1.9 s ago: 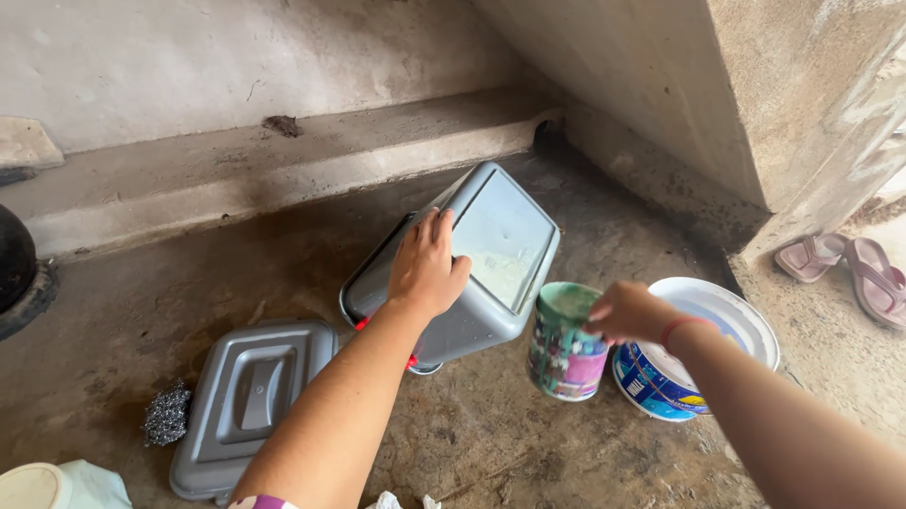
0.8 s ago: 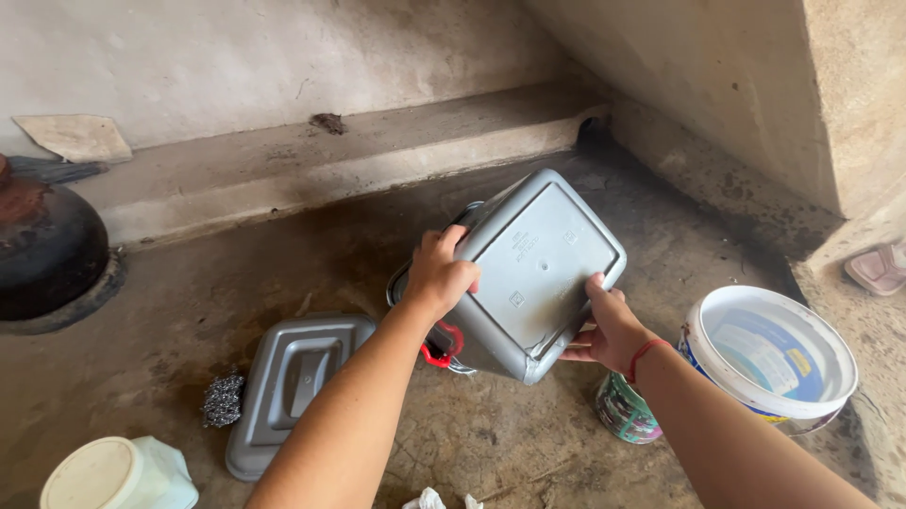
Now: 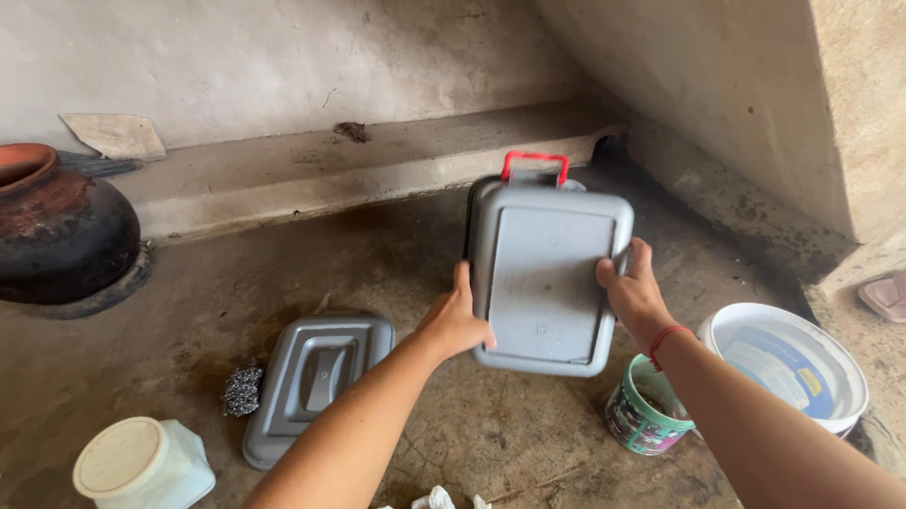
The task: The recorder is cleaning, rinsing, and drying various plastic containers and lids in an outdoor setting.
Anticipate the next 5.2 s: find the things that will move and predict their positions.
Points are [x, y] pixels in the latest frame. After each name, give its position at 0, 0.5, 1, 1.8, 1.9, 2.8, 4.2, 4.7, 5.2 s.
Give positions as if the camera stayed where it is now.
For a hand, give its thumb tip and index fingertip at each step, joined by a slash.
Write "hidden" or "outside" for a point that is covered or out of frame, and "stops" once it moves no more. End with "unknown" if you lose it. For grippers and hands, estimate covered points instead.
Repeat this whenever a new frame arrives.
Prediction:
grey plastic bin with red handles: [545, 271] [541, 288] [547, 322] [543, 269] [539, 268] [529, 293] [528, 318] [527, 312] [525, 308]
left hand: [486, 343]/[463, 260] [475, 256]/[469, 268] [457, 253]/[481, 307] [462, 302]/[464, 264] [452, 277]/[463, 263] [437, 278]/[458, 297] [460, 309]/[437, 265] [458, 304]/[440, 270] [454, 298]/[441, 266]
right hand: [602, 260]/[625, 240] [614, 264]/[620, 262] [631, 263]/[601, 309] [581, 351]/[586, 302] [579, 350]/[586, 299] [583, 371]/[577, 323] [598, 321]/[610, 310] stops

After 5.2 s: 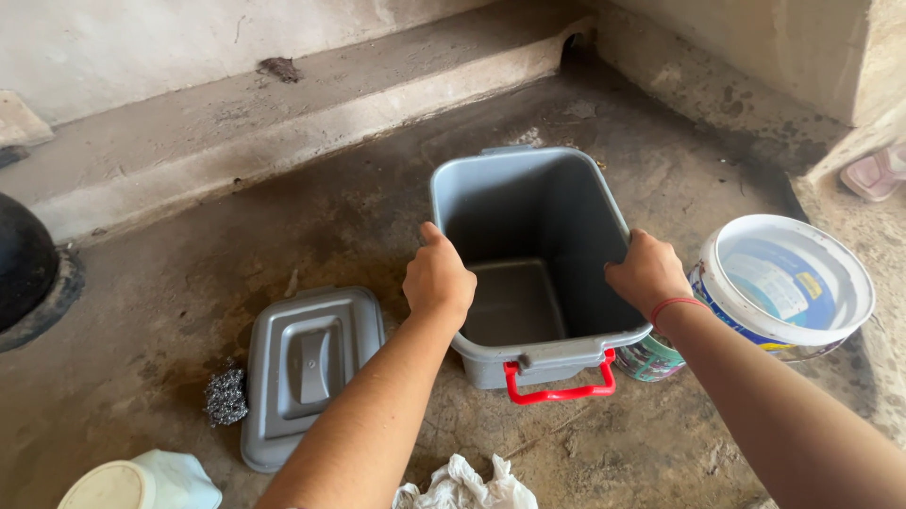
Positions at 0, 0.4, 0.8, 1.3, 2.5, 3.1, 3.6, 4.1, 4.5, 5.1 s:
grey plastic bin with red handles: [535, 271] [534, 270] [543, 274] [556, 236] [536, 186] [564, 119] [561, 139] [551, 139] [557, 142] [559, 145]
left hand: [455, 274]/[434, 239] [454, 279]/[430, 243] [456, 273]/[436, 251] [468, 257]/[449, 259] [447, 303]/[433, 265] [454, 288]/[441, 250] [453, 295]/[441, 249] [453, 293]/[438, 248] [445, 283]/[439, 248] [428, 281]/[393, 251]
right hand: [612, 266]/[631, 252] [611, 268]/[631, 253] [615, 269]/[636, 251] [636, 253]/[648, 235] [617, 285]/[623, 242] [616, 271]/[630, 237] [613, 267]/[620, 252] [638, 248]/[623, 223] [646, 241]/[616, 247] [635, 263]/[627, 268]

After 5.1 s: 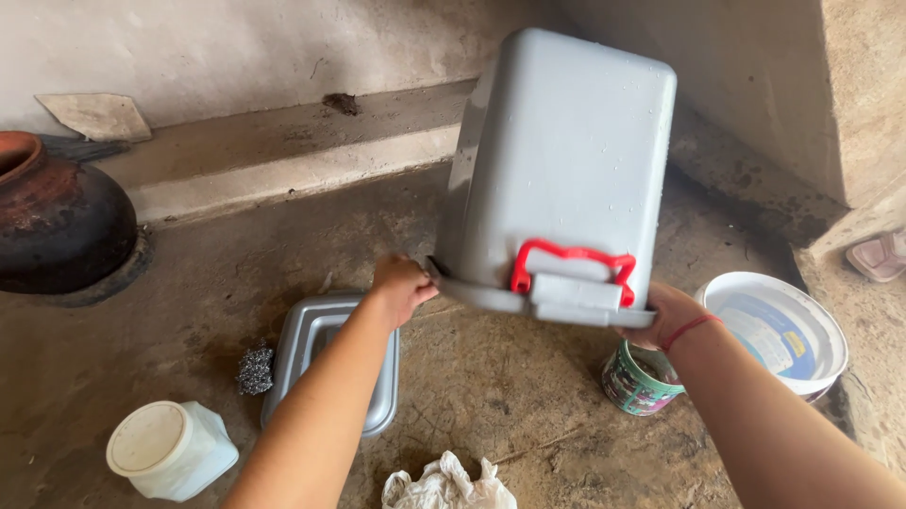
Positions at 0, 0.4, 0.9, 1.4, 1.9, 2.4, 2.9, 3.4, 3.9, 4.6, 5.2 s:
grey plastic bin with red handles: [558, 177] [527, 225] [565, 263] [561, 272] [555, 299] [566, 312] [557, 292] [652, 300] [768, 365] outside outside
left hand: [435, 274]/[410, 247] [446, 256]/[461, 281] [430, 241]/[457, 255] [419, 243]/[422, 271] [419, 238]/[411, 265] [420, 239]/[391, 284] [408, 255]/[399, 301] [485, 243]/[491, 284] [568, 257]/[552, 306] [686, 325]/[665, 349] [876, 338]/[852, 358]
right hand: [618, 286]/[611, 291] [614, 275]/[602, 279] [613, 280]/[595, 286] [630, 289]/[605, 298] [628, 281]/[607, 290] [696, 199]/[624, 235] [649, 224]/[619, 233] [768, 207]/[727, 250] outside/[873, 282] outside outside

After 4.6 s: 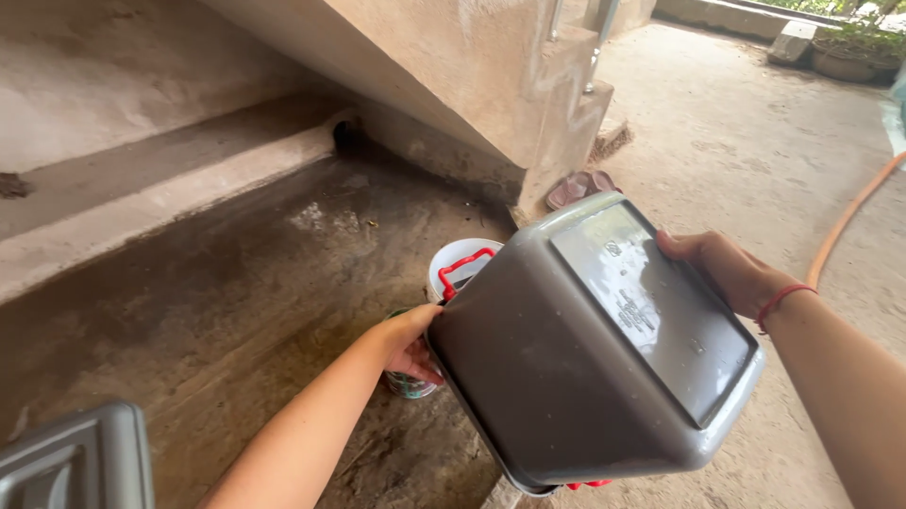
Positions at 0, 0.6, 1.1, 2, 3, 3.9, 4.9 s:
grey plastic bin with red handles: [587, 346] [649, 371] [652, 391] [636, 384] [654, 406] [645, 373] [645, 373]
left hand: [442, 309]/[444, 334] [543, 274]/[553, 290] [578, 287]/[586, 302] [658, 313]/[603, 304] [668, 353]/[625, 319] [552, 316]/[543, 289] [275, 372]/[277, 350]
right hand: [661, 237]/[646, 270] [720, 272]/[699, 288] [715, 293]/[693, 303] [720, 319]/[701, 307] [699, 285]/[692, 281] [573, 280]/[569, 278] [336, 332]/[335, 333]

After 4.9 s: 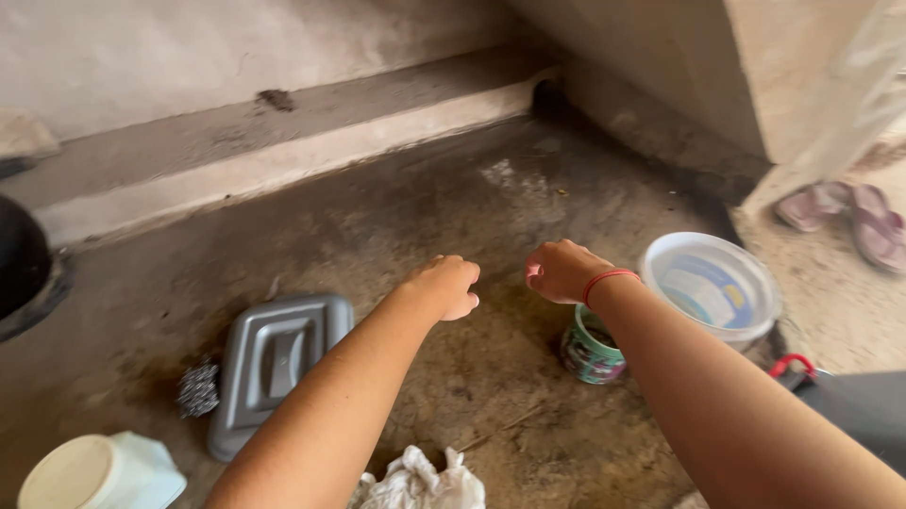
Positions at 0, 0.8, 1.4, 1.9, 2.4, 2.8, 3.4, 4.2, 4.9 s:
grey plastic lid: [280, 370] [280, 370] [280, 370] [300, 348] [351, 296] [417, 253] [374, 256] [357, 279] [337, 285]
left hand: [472, 302]/[472, 283] [367, 309]/[358, 295] [336, 340]/[324, 305] [312, 338]/[305, 307] [354, 297]/[331, 264] [410, 261]/[376, 230] [379, 254]/[351, 207] [359, 271]/[330, 232] [358, 283]/[370, 235]
right hand: [536, 281]/[529, 282] [402, 302]/[402, 302] [396, 330]/[392, 324] [404, 338]/[402, 327] [387, 281]/[401, 287] [450, 255]/[455, 241] [467, 305]/[482, 275] [456, 429]/[453, 425] [452, 430]/[450, 429]

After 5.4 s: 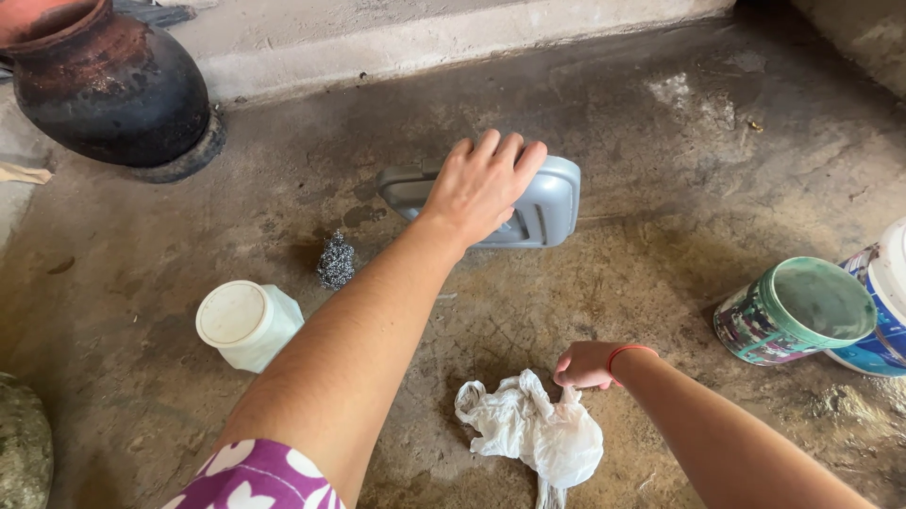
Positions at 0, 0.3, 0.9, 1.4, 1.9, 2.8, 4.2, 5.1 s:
grey plastic lid: [480, 202] [481, 205] [481, 204] [482, 204] [484, 206] [593, 258] [636, 245] [595, 243]
crumpled white plastic bag: [535, 430] [534, 430] [535, 422] [555, 323] [588, 332] [585, 194] [600, 146] [702, 257]
left hand: [500, 196]/[529, 144] [501, 201]/[530, 146] [502, 199]/[532, 145] [506, 208]/[529, 146] [509, 207]/[532, 147] [536, 127]/[508, 175] [561, 104]/[556, 161] [468, 132]/[469, 151]
right hand: [557, 380]/[552, 375] [560, 384]/[564, 392] [558, 379]/[554, 372] [598, 278]/[584, 266] [609, 345]/[603, 319] [568, 234]/[581, 241] [593, 171]/[605, 125] [771, 184]/[734, 205]

